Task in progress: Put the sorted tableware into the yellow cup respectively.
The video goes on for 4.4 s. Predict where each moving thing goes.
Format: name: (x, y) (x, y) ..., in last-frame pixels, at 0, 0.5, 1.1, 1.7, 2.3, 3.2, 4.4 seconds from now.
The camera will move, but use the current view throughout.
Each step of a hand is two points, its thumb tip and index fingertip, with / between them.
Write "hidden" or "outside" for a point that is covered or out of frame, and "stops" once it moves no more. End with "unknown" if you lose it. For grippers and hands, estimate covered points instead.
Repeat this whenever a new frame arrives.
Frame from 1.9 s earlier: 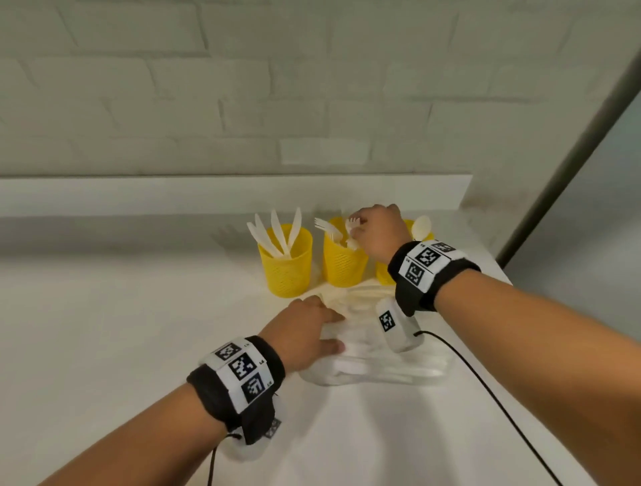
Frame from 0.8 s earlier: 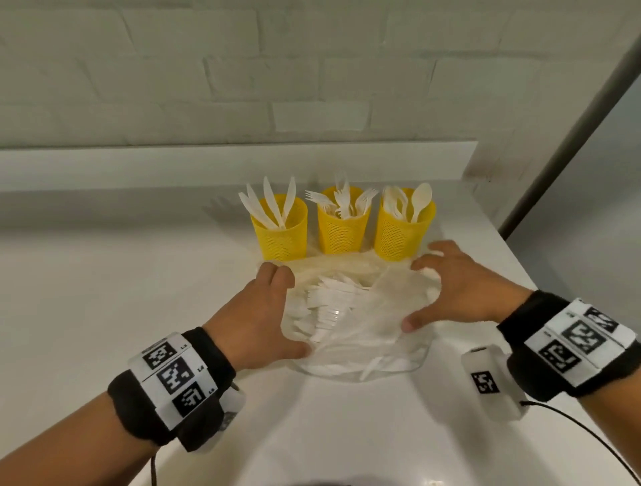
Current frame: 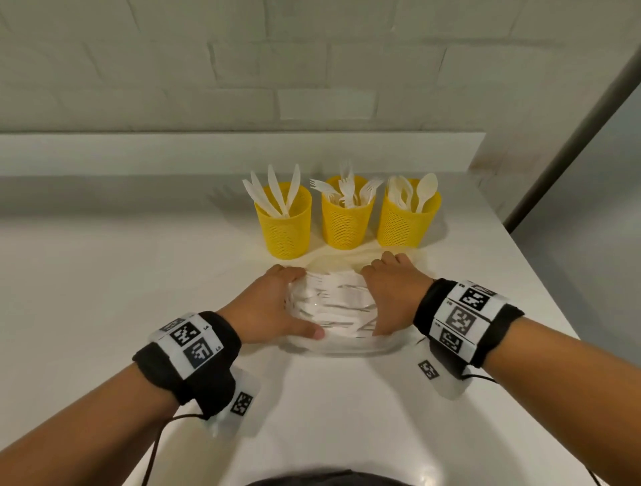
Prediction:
clear plastic bag: (348, 321) (348, 317) (347, 308) (348, 301) (401, 300) stops
bundle of mixed white plastic cutlery: (335, 304) (339, 291) (354, 272) (370, 241) (377, 185) (385, 181) (424, 171)
left hand: (325, 333)/(317, 270) (319, 306)/(316, 265) (311, 265)/(311, 272) (286, 256)/(289, 257) (318, 210)/(320, 212) (351, 196)/(353, 196) (314, 144)/(331, 150)
right hand: (370, 332)/(369, 282) (369, 322)/(367, 285) (368, 299)/(365, 275) (381, 285)/(377, 265) (370, 244)/(369, 203) (365, 232)/(362, 195) (395, 205)/(397, 177)

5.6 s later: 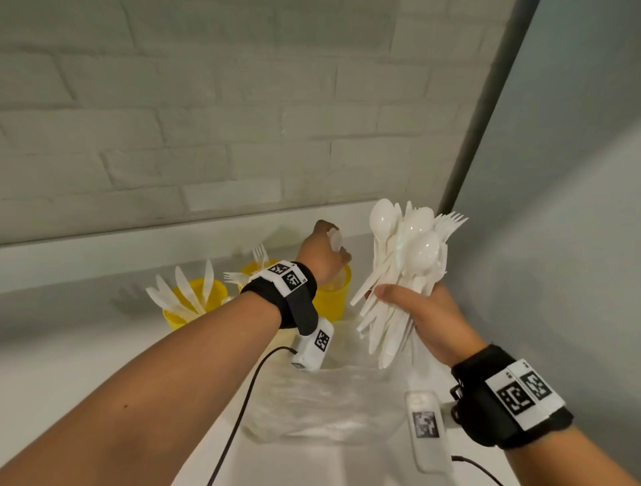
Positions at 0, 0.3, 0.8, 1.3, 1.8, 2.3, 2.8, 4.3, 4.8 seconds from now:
bundle of mixed white plastic cutlery: (406, 276) (395, 275) (362, 275) (346, 292) (383, 289) (389, 291) (371, 288) (315, 285) (318, 291)
pair of white plastic spoons: (335, 243) (333, 278) hidden hidden hidden hidden hidden hidden hidden
white plastic spoon: (382, 238) (367, 240) (330, 241) (285, 259) (298, 249) (319, 246) (331, 272) hidden hidden
left hand: (349, 250)/(336, 233) (355, 256)/(339, 240) (327, 240)/(339, 249) (289, 254)/(295, 250) (307, 236)/(301, 241) (329, 256)/(315, 248) (272, 233)/(282, 232) (288, 286)/(285, 283) (246, 257)/(246, 254)
right hand: (376, 291)/(379, 262) (368, 292)/(367, 261) (337, 291)/(332, 259) (321, 308)/(318, 279) (359, 305)/(356, 273) (366, 304)/(362, 276) (344, 304)/(344, 272) (295, 303)/(288, 277) (297, 312)/(294, 281)

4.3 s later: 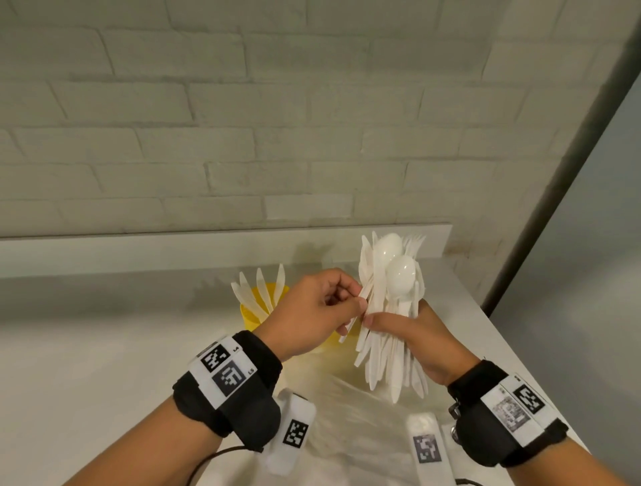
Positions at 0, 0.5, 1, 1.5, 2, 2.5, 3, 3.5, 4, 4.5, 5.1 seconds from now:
bundle of mixed white plastic cutlery: (389, 306) (392, 312) (407, 275) (429, 308) (431, 314) (424, 310) (420, 318) (415, 314) (394, 304) (416, 307) (406, 309)
white plastic spoon: hidden (343, 242) (291, 257) (380, 253) (391, 279) (380, 274) (368, 274) (322, 261) (272, 269) (364, 255) (345, 263)
white plastic knife: hidden hidden hidden hidden hidden hidden (386, 335) (354, 299) (279, 283) (277, 290) (277, 290)
left hand: (362, 302)/(359, 299) (325, 269)/(328, 266) (301, 256)/(300, 277) (393, 265)/(395, 274) (415, 300)/(403, 311) (409, 296)/(398, 293) (392, 297)/(379, 305) (355, 271)/(346, 280) (288, 288)/(270, 287) (394, 272)/(378, 284) (374, 274)/(388, 271)
right hand: (367, 321)/(361, 294) (369, 329)/(366, 298) (374, 285)/(378, 269) (396, 316)/(394, 285) (404, 323)/(391, 293) (389, 322)/(382, 286) (386, 322)/(380, 296) (381, 322)/(381, 299) (361, 313)/(364, 287) (380, 316)/(381, 282) (372, 323)/(370, 286)

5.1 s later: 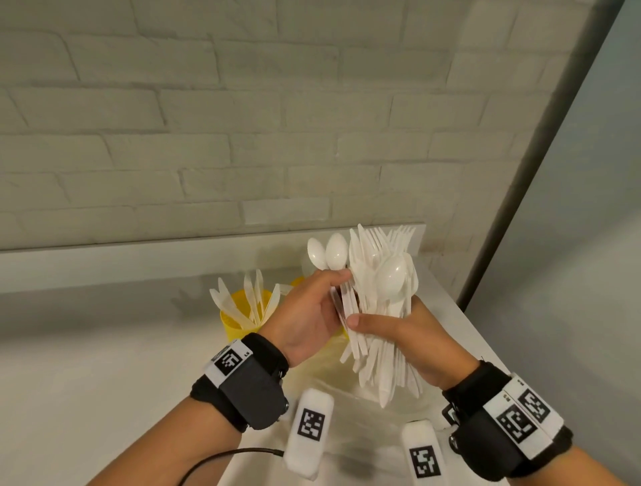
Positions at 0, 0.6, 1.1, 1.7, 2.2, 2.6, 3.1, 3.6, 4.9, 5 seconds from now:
bundle of mixed white plastic cutlery: (383, 306) (394, 304) (393, 302) (385, 304) (404, 302) (441, 309) (446, 308) (426, 297) (281, 318) (268, 318)
white plastic spoon: (322, 265) (307, 260) (351, 276) (319, 273) (310, 272) (376, 250) (379, 267) (376, 286) hidden hidden
left hand: (351, 274)/(365, 270) (331, 266)/(347, 275) (386, 292)/(387, 287) (336, 274)/(353, 292) (345, 256)/(330, 290) (399, 258)/(379, 266) (415, 282)/(383, 276) (381, 236)/(380, 259) (303, 297)/(314, 301) (288, 290)/(293, 299)
right hand: (351, 321)/(348, 285) (363, 311)/(362, 293) (362, 313)/(354, 286) (350, 323)/(348, 295) (367, 317)/(371, 300) (407, 324)/(409, 309) (414, 322)/(416, 306) (394, 304)/(394, 291) (274, 332)/(296, 317) (284, 311)/(297, 299)

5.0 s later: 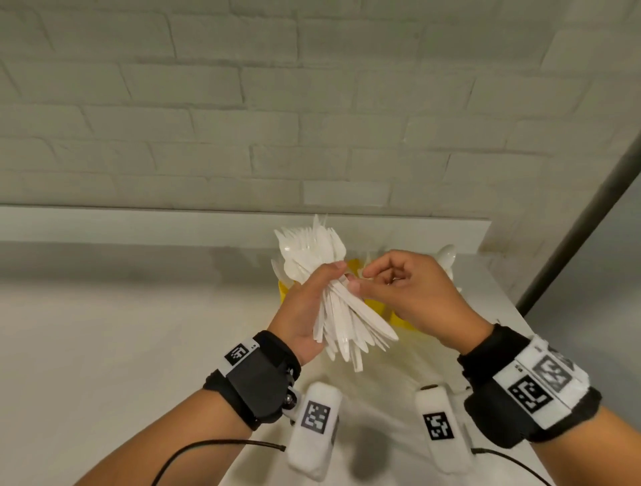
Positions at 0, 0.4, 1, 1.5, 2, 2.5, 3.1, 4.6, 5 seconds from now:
bundle of mixed white plastic cutlery: (329, 291) (333, 298) (335, 294) (333, 293) (335, 283) (329, 274) (333, 281) (298, 272) (297, 273)
small bunch of white plastic forks: hidden hidden (373, 283) (398, 261) (382, 266) (369, 259) (389, 266) (371, 250) (369, 258)
left hand: (351, 266)/(353, 276) (354, 275)/(364, 278) (359, 284)/(362, 275) (357, 287)/(360, 278) (363, 276)/(368, 270) (361, 273)/(367, 262) (372, 280)/(374, 272) (331, 275)/(327, 269) (329, 276)/(326, 271)
right hand: (348, 285)/(359, 276) (349, 289)/(348, 290) (370, 275)/(372, 283) (391, 257)/(394, 275) (363, 287)/(369, 288) (368, 274)/(363, 280) (378, 296)/(353, 282) (354, 280)/(371, 280) (359, 276)/(371, 274)

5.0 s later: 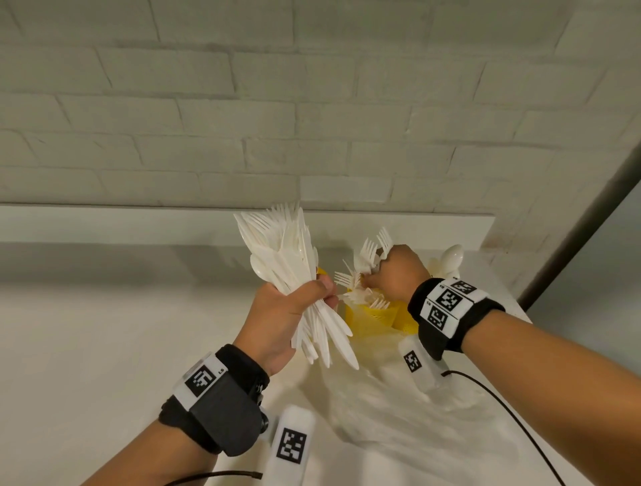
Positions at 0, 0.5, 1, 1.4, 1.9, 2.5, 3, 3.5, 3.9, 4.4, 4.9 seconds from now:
bundle of mixed white plastic cutlery: (295, 281) (298, 284) (304, 283) (314, 285) (321, 274) (338, 283) (337, 276) (319, 270) (285, 272) (216, 281) (229, 281)
small bunch of white plastic forks: (372, 261) (363, 281) (368, 277) (373, 291) (373, 291) (373, 291) (373, 291) (373, 291) (373, 291) hidden hidden
small bunch of white plastic knives: hidden hidden hidden hidden hidden (386, 285) (392, 290) (380, 289) (405, 254) (303, 231) (297, 276)
left hand: (330, 283)/(327, 277) (335, 287)/(332, 277) (340, 286)/(338, 281) (347, 276)/(344, 273) (345, 249)/(365, 261) (369, 279)/(380, 268) (369, 282)/(377, 273) (355, 274)/(354, 265) (319, 273)/(316, 258) (252, 281)/(252, 269) (261, 281)/(261, 270)
right hand: (361, 279)/(373, 277) (367, 290)/(383, 291) (375, 300)/(387, 291) (361, 288)/(366, 250) (337, 288)/(338, 273) (377, 285)/(359, 295) (379, 309)/(375, 312) (375, 290)/(359, 306) (406, 238)/(398, 264) (297, 233)/(286, 236) (297, 307)/(304, 288)

